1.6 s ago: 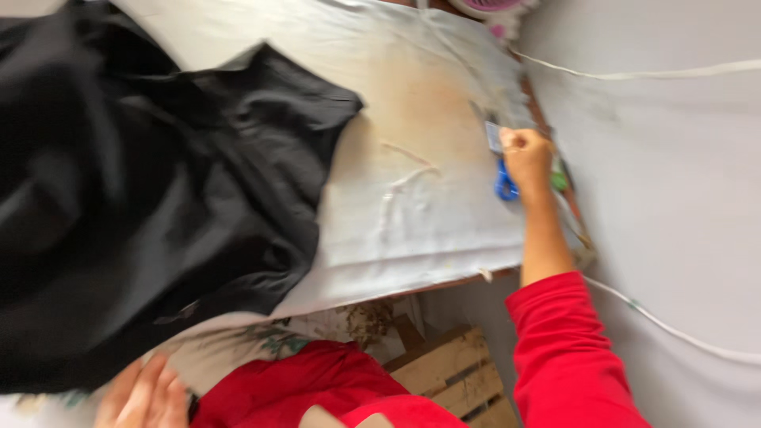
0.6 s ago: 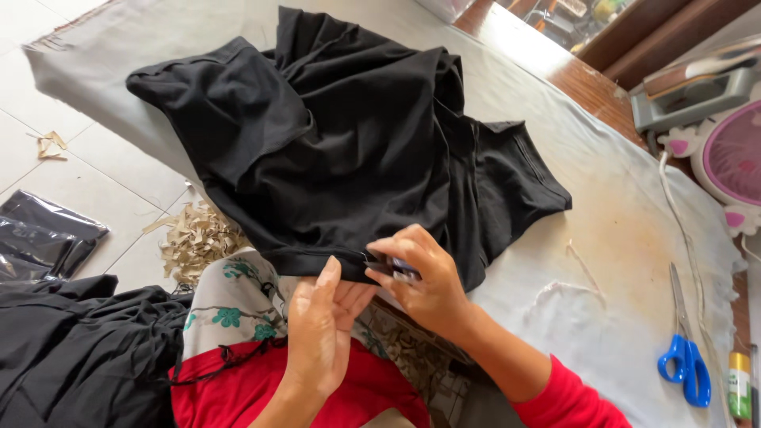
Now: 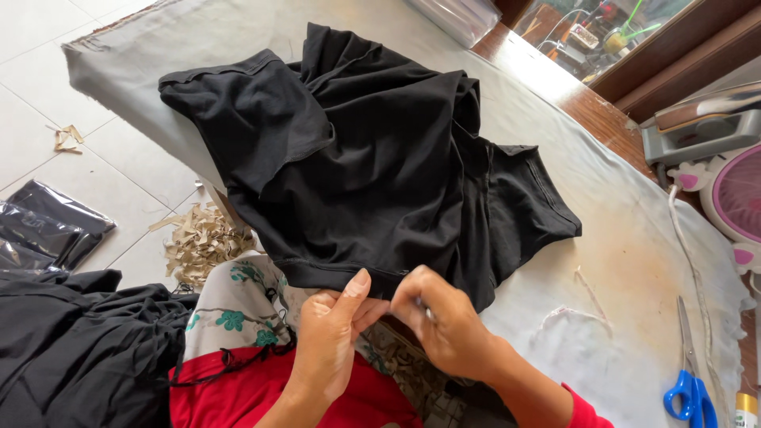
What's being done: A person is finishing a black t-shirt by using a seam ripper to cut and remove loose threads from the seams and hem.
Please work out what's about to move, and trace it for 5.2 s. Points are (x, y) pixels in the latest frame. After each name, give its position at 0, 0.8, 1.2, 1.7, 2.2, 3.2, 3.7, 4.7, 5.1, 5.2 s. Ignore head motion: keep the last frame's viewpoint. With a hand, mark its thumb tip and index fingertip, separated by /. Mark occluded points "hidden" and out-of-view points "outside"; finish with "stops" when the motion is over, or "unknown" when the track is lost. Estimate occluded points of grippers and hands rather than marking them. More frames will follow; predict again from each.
black t-shirt: (369, 172) (363, 160) (381, 169) (387, 166) (392, 174) (388, 183) (391, 178) (379, 174) (367, 180) (367, 181)
small thread snips: (424, 311) (440, 239) (446, 265) (414, 285) (428, 327) (368, 343) (358, 280) (357, 401) (461, 346) (445, 346)
left hand: (368, 279)/(366, 307) (290, 258)/(314, 251) (277, 307)/(297, 312) (297, 291)/(269, 272) (283, 282)/(289, 261) (315, 294)/(315, 270) (310, 292)/(321, 269) (294, 292)/(290, 284) (273, 306)/(267, 293) (282, 299)/(258, 291)
right hand: (404, 316)/(403, 324) (420, 253)/(410, 260) (424, 269)/(416, 267) (405, 303)/(409, 281) (440, 339)/(437, 331) (356, 353)/(355, 350) (353, 295)/(357, 277) (337, 405)/(360, 395) (433, 327)/(428, 319) (416, 328)/(419, 315)

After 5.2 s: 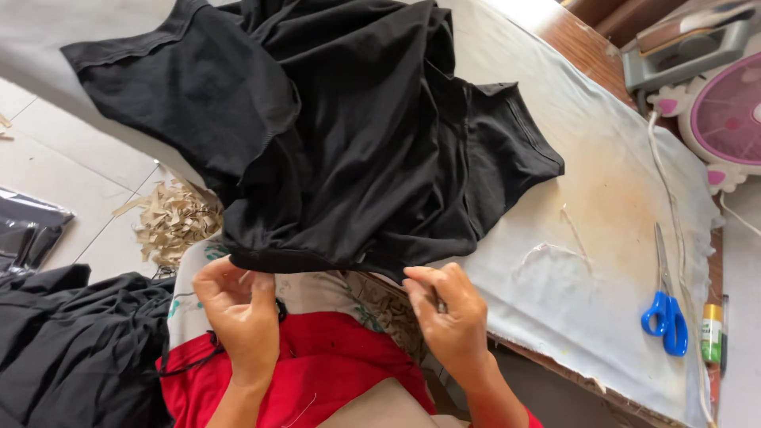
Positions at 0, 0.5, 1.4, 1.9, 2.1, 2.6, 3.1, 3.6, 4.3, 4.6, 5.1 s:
black t-shirt: (339, 137) (359, 118) (372, 125) (362, 127) (367, 124) (347, 130) (346, 134) (357, 142) (333, 120) (341, 123) (345, 126)
small thread snips: (439, 302) (441, 249) (513, 241) (487, 239) (488, 245) (495, 253) (520, 260) (534, 262) (337, 120) (487, 222) (437, 270)
left hand: (264, 275)/(235, 270) (269, 208)/(252, 196) (261, 202)/(278, 194) (244, 217)/(254, 207) (305, 252)/(301, 244) (250, 264)/(260, 249) (312, 275)/(306, 272) (326, 310)/(329, 302) (371, 274)/(365, 293) (359, 263)/(396, 263) (360, 278)/(394, 274)
right hand: (408, 288)/(410, 275) (406, 263)/(432, 255) (500, 226)/(503, 242) (460, 246)/(468, 254) (461, 256)/(468, 255) (481, 261)/(480, 266) (489, 259)/(483, 261) (507, 262)/(498, 258) (315, 134)/(308, 135) (435, 220)/(424, 222) (406, 275)/(402, 284)

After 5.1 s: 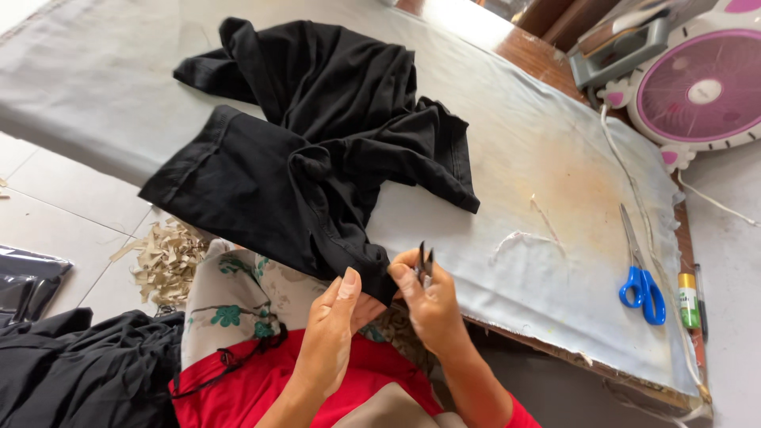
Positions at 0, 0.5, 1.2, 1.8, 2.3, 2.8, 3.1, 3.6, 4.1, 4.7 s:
black t-shirt: (327, 149) (326, 154) (335, 141) (332, 143) (328, 142) (329, 146) (331, 129) (324, 132) (331, 155) (343, 155)
small thread snips: (423, 266) (429, 292) (455, 269) (448, 282) (434, 268) (445, 269) (464, 289) (403, 244) (424, 252) (476, 233)
left hand: (354, 281)/(386, 276) (371, 278)/(371, 309) (405, 265)/(400, 286) (406, 258)/(401, 278) (404, 269)/(386, 298) (398, 280)/(400, 297) (280, 224)/(309, 197) (251, 253)/(283, 223) (293, 314)/(295, 280) (354, 207)/(356, 195)
right hand: (396, 275)/(394, 284) (400, 288)/(403, 286) (423, 265)/(424, 264) (443, 295)/(427, 284) (428, 272)/(427, 267) (428, 277)/(422, 273) (440, 286)/(411, 310) (374, 235)/(373, 242) (392, 257)/(397, 224) (451, 237)/(451, 211)

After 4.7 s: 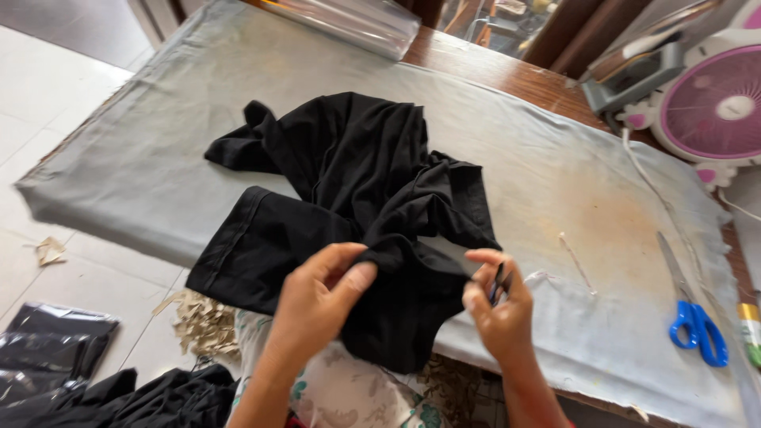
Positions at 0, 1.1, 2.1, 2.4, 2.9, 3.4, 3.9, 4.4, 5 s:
black t-shirt: (357, 220) (362, 218) (362, 217) (361, 219) (359, 220) (359, 218) (370, 216) (440, 228) (379, 65)
small thread snips: (497, 285) (509, 323) (461, 325) (456, 326) (468, 315) (529, 327) (483, 295) outside (686, 59)
left hand: (370, 274)/(371, 259) (419, 324)/(413, 314) (413, 321)/(414, 318) (415, 323)/(416, 321) (416, 325)/(417, 322) (406, 322)/(410, 315) (406, 336)/(412, 328) (395, 358)/(381, 268) (112, 77)/(113, 102)
right hand: (472, 290)/(469, 264) (470, 332)/(459, 347) (452, 338)/(454, 324) (447, 340)/(449, 326) (447, 331)/(449, 318) (498, 325)/(499, 350) (452, 295)/(455, 288) outside (621, 79)/(621, 60)

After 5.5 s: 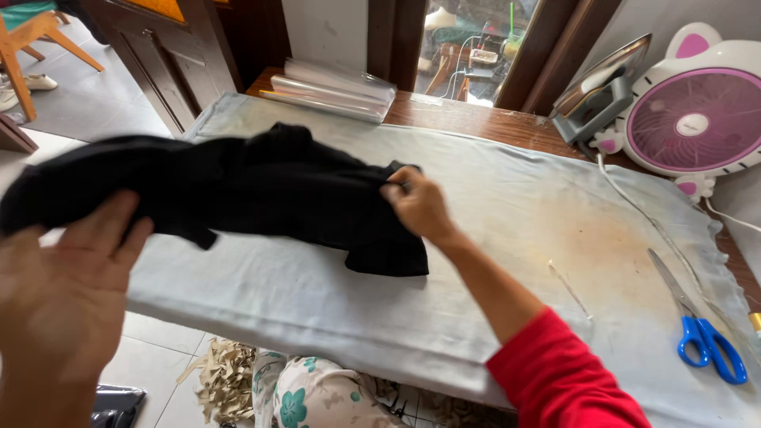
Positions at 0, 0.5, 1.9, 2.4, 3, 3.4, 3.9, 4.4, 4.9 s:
black t-shirt: (262, 190) (361, 175) (355, 231) (355, 231) (350, 228) (369, 218) (413, 199) (379, 234) (376, 231)
small thread snips: (404, 188) hidden (619, 298) (414, 329) (430, 330) (512, 256) (733, 261) (636, 329) (395, 313)
left hand: (41, 237)/(52, 205) (221, 99)/(166, 82) (237, 293)/(238, 286) (386, 380)/(383, 353) (403, 360)/(400, 331) (333, 301)/(330, 277) (262, 291)/(267, 256) (239, 349)/(204, 329) (310, 341)/(317, 329)
right hand: (388, 197)/(393, 194) (491, 84)/(491, 79) (598, 314)/(597, 297) (410, 345)/(414, 322) (419, 332)/(415, 327) (499, 273)/(499, 275) (718, 270)/(710, 263) (600, 328)/(608, 320) (393, 320)/(392, 319)

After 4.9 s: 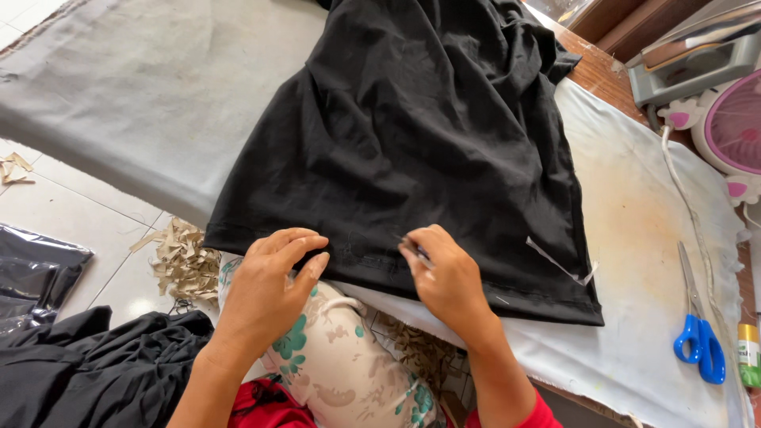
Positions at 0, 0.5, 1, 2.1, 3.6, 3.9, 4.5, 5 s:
black t-shirt: (422, 149) (423, 151) (428, 152) (424, 154) (417, 146) (444, 150) (455, 160) (464, 153)
small thread snips: (416, 251) (416, 268) (420, 269) (542, 358) (360, 243) (495, 285) (387, 271) (450, 297)
left hand: (315, 263)/(324, 250) (339, 250)/(332, 258) (323, 230)/(319, 239) (286, 226)/(289, 236) (268, 253)/(235, 233) (277, 268)/(284, 245) (349, 340)/(346, 301) (391, 261)/(396, 264)
right hand: (412, 258)/(410, 256) (415, 279)/(415, 268) (393, 282)/(399, 271) (534, 389)/(521, 404) (361, 252)/(357, 242) (478, 282)/(479, 280) (381, 280)/(381, 281) (426, 293)/(428, 304)

